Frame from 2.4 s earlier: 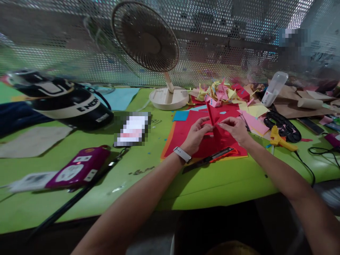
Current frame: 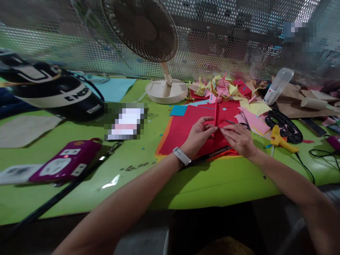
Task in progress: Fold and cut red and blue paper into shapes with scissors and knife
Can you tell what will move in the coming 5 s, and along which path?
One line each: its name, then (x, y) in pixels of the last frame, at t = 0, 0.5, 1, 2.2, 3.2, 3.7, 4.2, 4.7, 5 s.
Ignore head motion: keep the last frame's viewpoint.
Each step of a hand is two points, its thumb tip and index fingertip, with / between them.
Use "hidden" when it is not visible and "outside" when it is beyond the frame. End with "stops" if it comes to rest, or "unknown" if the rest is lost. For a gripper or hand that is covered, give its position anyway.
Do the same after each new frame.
folded red paper: (217, 124) (217, 124) (217, 124) (219, 124) (218, 125) (218, 125) (219, 126) (224, 126) (223, 129)
left hand: (220, 128)/(215, 121) (219, 128)/(214, 121) (219, 127)/(214, 121) (221, 129)/(216, 119) (222, 129)/(217, 120) (221, 128)/(216, 120) (220, 126)/(220, 125) (226, 132)/(226, 131) (225, 130)/(223, 134)
right hand: (225, 134)/(218, 131) (224, 135)/(218, 132) (224, 135)/(218, 133) (222, 133)/(227, 139) (223, 133)/(228, 139) (223, 134)/(228, 139) (228, 129)/(230, 135) (224, 130)/(228, 136) (222, 134)/(226, 137)

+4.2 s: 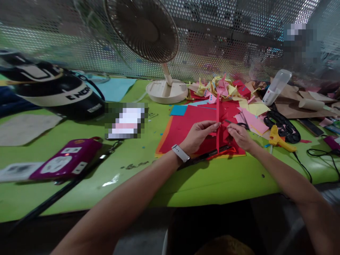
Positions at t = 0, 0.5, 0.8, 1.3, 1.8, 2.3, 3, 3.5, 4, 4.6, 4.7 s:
left hand: (220, 125)/(220, 125) (226, 131)/(225, 131) (224, 130)/(222, 133) (222, 125)/(219, 130) (220, 123)/(216, 128) (222, 126)/(217, 129) (218, 127)/(215, 129) (218, 123)/(215, 126) (221, 124)/(218, 127) (222, 128)/(220, 128) (221, 128)/(219, 128)
right hand: (227, 128)/(229, 134) (223, 130)/(227, 136) (222, 133)/(226, 136) (223, 134)/(228, 137) (227, 132)/(226, 126) (222, 140)/(214, 139) (220, 145)/(214, 146) (220, 141)/(216, 140) (223, 131)/(224, 135) (223, 130)/(226, 136) (223, 130)/(227, 136)

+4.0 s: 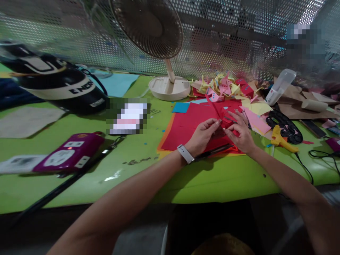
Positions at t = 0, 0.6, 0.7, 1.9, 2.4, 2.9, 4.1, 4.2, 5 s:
left hand: (224, 123)/(220, 125) (225, 126)/(222, 127) (224, 126)/(221, 127) (226, 126)/(223, 131) (219, 119)/(219, 123) (225, 123)/(222, 129) (224, 123)/(222, 124) (225, 126)/(221, 126) (221, 131)/(223, 127)
right hand: (225, 130)/(226, 134) (225, 128)/(228, 135) (225, 128)/(229, 135) (224, 130)/(227, 135) (227, 126)/(229, 122) (223, 129)/(224, 134) (228, 126)/(232, 138) (227, 127)/(231, 139) (232, 124)/(229, 120)

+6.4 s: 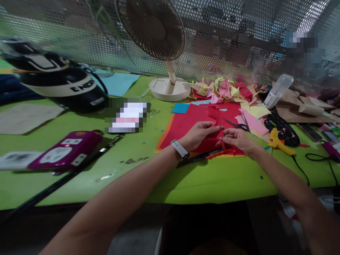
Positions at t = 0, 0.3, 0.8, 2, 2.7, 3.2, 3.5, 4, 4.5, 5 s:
left hand: (223, 128)/(219, 130) (218, 123)/(216, 125) (222, 128)/(219, 131) (219, 125)/(218, 128) (222, 126)/(220, 128) (224, 128)/(223, 128) (224, 130)/(227, 128) (225, 131)/(227, 130) (226, 132)/(228, 131) (226, 132)/(226, 133)
right hand: (220, 140)/(220, 138) (226, 133)/(224, 129) (223, 138)/(219, 137) (224, 130)/(224, 135) (224, 134)/(225, 134) (226, 128)/(228, 131) (227, 127)/(229, 130) (225, 129)/(229, 131) stops

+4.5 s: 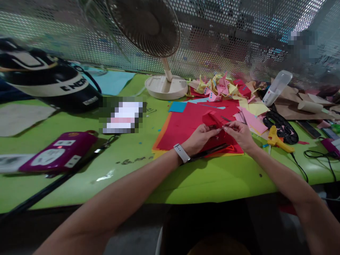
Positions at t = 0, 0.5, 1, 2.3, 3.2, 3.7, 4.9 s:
left hand: (224, 130)/(226, 129) (224, 130)/(224, 132) (221, 131)/(221, 131) (220, 124)/(216, 126) (221, 125)/(220, 125) (221, 124)/(218, 126) (224, 130)/(222, 125)
right hand: (223, 128)/(228, 129) (223, 128)/(227, 130) (222, 129)/(227, 131) (220, 135)/(218, 130) (218, 132)/(227, 138) (218, 131)/(221, 138) (227, 122)/(224, 134)

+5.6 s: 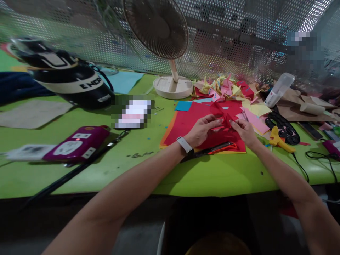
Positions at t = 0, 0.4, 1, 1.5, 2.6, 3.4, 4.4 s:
folded red paper: (222, 118) (222, 119) (221, 124) (227, 122) (229, 120) (227, 125) (227, 125)
left hand: (222, 123)/(221, 118) (224, 126)/(223, 121) (211, 112)/(214, 112) (220, 124)/(221, 114) (222, 128)/(229, 118) (224, 129)/(229, 126) (223, 129)/(230, 126)
right hand: (229, 122)/(232, 130) (236, 117)/(231, 126) (240, 122)/(233, 114) (243, 120)/(237, 109) (231, 125)/(230, 109) (228, 129)/(227, 116) (231, 126)/(227, 123)

